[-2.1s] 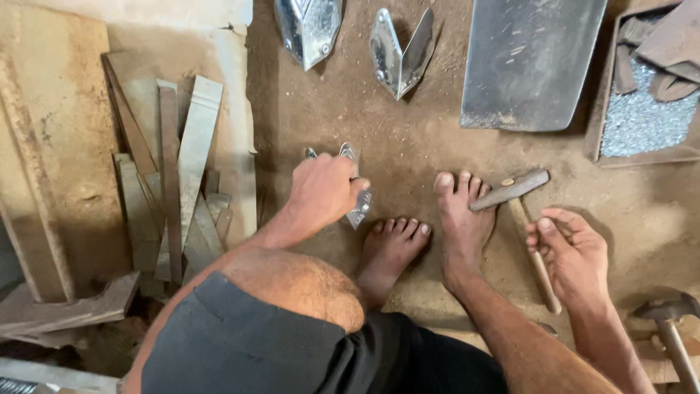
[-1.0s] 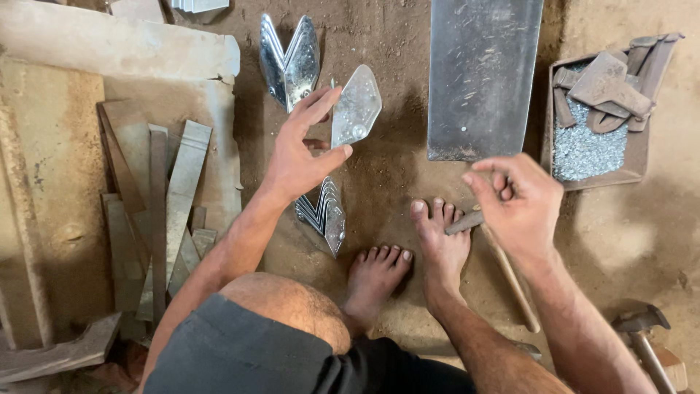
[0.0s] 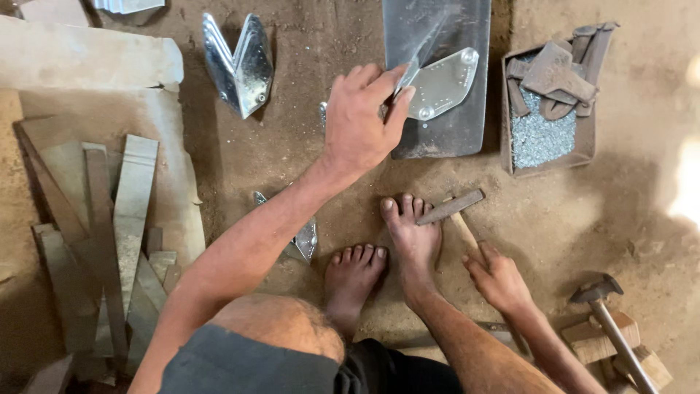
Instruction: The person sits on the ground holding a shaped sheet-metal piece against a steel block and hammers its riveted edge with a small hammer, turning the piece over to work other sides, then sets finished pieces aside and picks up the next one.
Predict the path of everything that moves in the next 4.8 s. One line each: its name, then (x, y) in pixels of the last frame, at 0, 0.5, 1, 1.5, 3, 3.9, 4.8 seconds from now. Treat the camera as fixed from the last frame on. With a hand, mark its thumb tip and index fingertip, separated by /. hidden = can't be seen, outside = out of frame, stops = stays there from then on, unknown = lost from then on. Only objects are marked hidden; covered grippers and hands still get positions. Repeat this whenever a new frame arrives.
small wooden-handled hammer: (468, 235) (509, 214) (473, 165) (627, 310) (456, 234) (505, 205) (468, 183)
folded sheet-metal corner piece: (432, 79) (439, 94) (439, 90) (444, 94) (393, 92) stops
left hand: (410, 93)/(405, 66) (411, 108)/(411, 78) (410, 112)/(414, 78) (417, 100)/(421, 75) (377, 99)/(379, 105) (382, 103)/(374, 116) (384, 96)/(377, 103)
right hand: (466, 261)/(478, 249) (495, 233)/(503, 215) (486, 216)/(500, 208) (500, 260)/(508, 244) (452, 223)/(465, 212) (497, 230)/(510, 214) (472, 222)/(487, 220)

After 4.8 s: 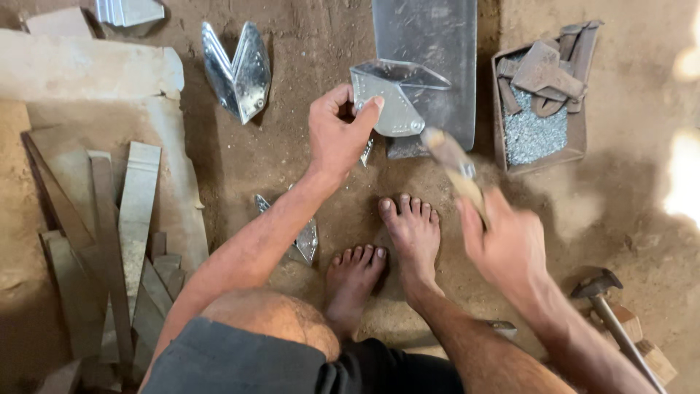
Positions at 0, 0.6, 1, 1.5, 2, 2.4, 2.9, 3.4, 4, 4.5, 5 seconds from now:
small wooden-handled hammer: (464, 181) (454, 234) (454, 234) (454, 234) (454, 234) (479, 225) (493, 189) (521, 202) (468, 224) (450, 234) (450, 234)
folded sheet-metal corner piece: (392, 95) (411, 72) (393, 77) (394, 76) (408, 94) (412, 101) (409, 103) (403, 96) (398, 85) (292, 210) (297, 227)
folded sheet-metal corner piece: (365, 150) (365, 150) (365, 150) (365, 150) (365, 150) (365, 150) (365, 150) (365, 150) (365, 150) (365, 150) (353, 130)
left hand: (379, 98)/(372, 105) (393, 101)/(381, 96) (377, 87)/(373, 94) (383, 79)/(373, 100) (389, 106)/(379, 120) (391, 112)/(378, 124) (392, 112)/(377, 123) (387, 106)/(376, 118) (389, 106)/(373, 97) (323, 213)/(304, 202) (345, 154)/(342, 103)
right hand: (469, 218)/(484, 216) (474, 212)/(479, 211) (433, 157)/(443, 155) (433, 131)/(426, 121) (447, 220)/(463, 207) (488, 262)/(494, 259) (493, 228)/(503, 230) (499, 218)/(502, 211) (470, 237)/(484, 239) (478, 223)/(479, 215) (425, 137)/(431, 121)

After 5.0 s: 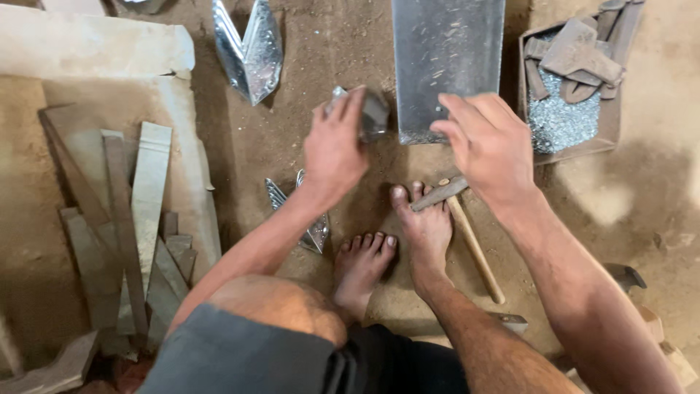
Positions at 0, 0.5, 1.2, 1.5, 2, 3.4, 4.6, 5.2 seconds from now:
small wooden-handled hammer: (463, 224) (462, 216) (511, 189) (517, 198) (499, 168) (470, 222) (511, 186) (512, 169)
folded sheet-metal corner piece: (366, 114) (365, 23) (453, 66) (454, 68) (449, 71) (394, 69) (403, 81) (401, 79)
left hand: (357, 139)/(356, 86) (341, 15)/(329, 21) (424, 82)/(422, 61) (422, 93)/(428, 64) (420, 101)/(430, 66) (387, 75)/(384, 83) (394, 87)/(391, 95) (396, 84)/(390, 97)
right hand: (441, 124)/(448, 106) (464, 247)/(477, 232) (509, 235)/(511, 230) (516, 236)/(520, 221) (507, 217)/(518, 217) (494, 179)/(500, 174) (514, 240)/(526, 228) (523, 213)/(539, 218)

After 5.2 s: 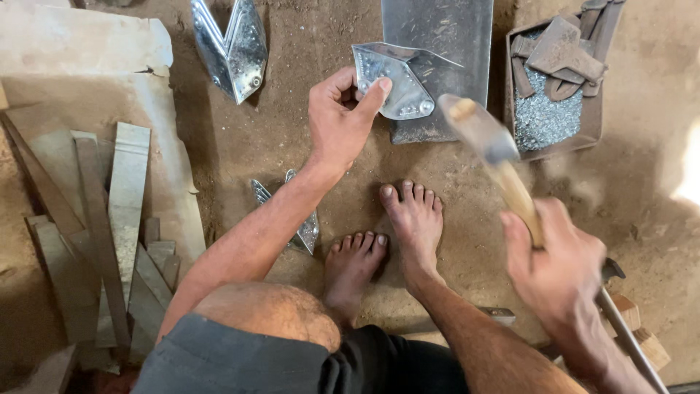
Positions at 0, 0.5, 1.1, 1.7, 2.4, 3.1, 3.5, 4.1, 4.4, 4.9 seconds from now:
small wooden-handled hammer: (500, 166) (522, 176) (511, 183) (472, 160) (461, 149) (452, 215) (452, 215) (452, 215) (458, 211) (471, 157)
folded sheet-metal corner piece: (398, 79) (400, 78) (399, 77) (398, 79) (401, 72) (405, 83) (402, 77) (412, 84) stops
left hand: (385, 82)/(379, 95) (386, 82)/(381, 94) (387, 81)/(381, 93) (385, 81)/(378, 94) (387, 77)/(383, 85) (379, 75)/(359, 34) (386, 71)/(381, 76) (387, 83)/(383, 90) (389, 91)/(383, 96) (391, 92)/(382, 98)
right hand: (512, 210)/(527, 214) (499, 218)/(501, 221) (499, 222)/(505, 228) (484, 217)/(499, 229) (480, 216)/(489, 210) (521, 143)/(528, 134) (546, 125)/(543, 119) (454, 203)/(469, 186) (472, 248)/(482, 233) (493, 216)/(503, 208)

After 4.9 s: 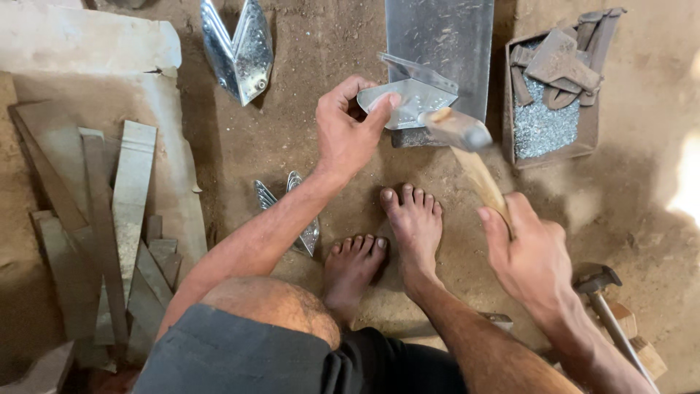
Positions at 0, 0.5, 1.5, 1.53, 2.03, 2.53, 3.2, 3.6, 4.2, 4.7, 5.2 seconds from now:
small wooden-handled hammer: (470, 162) (533, 218) (471, 207) (471, 218) (453, 219) (456, 230) stops
folded sheet-metal corner piece: (411, 94) (414, 96) (411, 87) (411, 87) (312, 211) hidden hidden hidden hidden hidden hidden
small stack of riveted metal corners: (299, 221) (299, 221) (299, 221) (299, 221) (299, 221) (303, 224) (224, 316) outside outside hidden hidden
large stack of shiny metal corners: (238, 51) (238, 51) (238, 51) (238, 51) (238, 51) (238, 51) (238, 51) (238, 51) (238, 51) (243, 64) (289, 61)
left hand: (393, 98)/(384, 103) (393, 96)/(384, 102) (392, 90)/(384, 90) (393, 89)/(384, 86) (323, 188)/(300, 199) (312, 182)/(277, 171) (246, 293)/(204, 284) outside outside (242, 50)/(205, 10) (309, 57)/(285, 41)
right hand: (491, 221)/(501, 213) (504, 230)/(511, 221) (467, 227)/(482, 229) (466, 235)/(481, 237) (462, 232)/(468, 223) (469, 202)/(476, 195) (447, 62)/(455, 54) unknown

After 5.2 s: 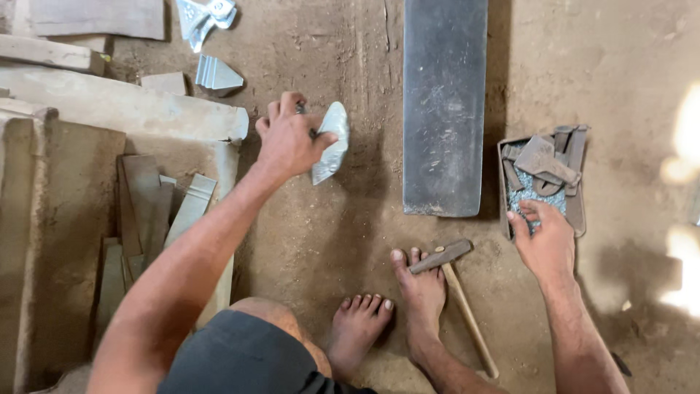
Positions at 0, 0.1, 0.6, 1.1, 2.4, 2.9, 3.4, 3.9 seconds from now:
small wooden-handled hammer: (459, 295) (459, 295) (459, 295) (459, 295) (454, 284) (496, 274) (518, 273) (507, 277)
large stack of shiny metal corners: (326, 140) (346, 144) (354, 139) stops
folded sheet-metal corner piece: hidden hidden (354, 132) (347, 134) (448, 153) (455, 161) stops
left hand: (341, 139)/(325, 126) (349, 149)/(327, 103) (351, 185)/(360, 113) (344, 159)/(337, 116) (421, 169)/(419, 154) (420, 175)/(429, 153) (421, 175)/(431, 153) (421, 165)/(429, 149)
right hand: (513, 215)/(521, 202) (515, 218)/(522, 200) (516, 224)/(518, 206) (533, 204)/(532, 195) (454, 294)/(471, 282) (500, 316)/(510, 319) (499, 286)/(509, 281) (498, 291)/(509, 279)

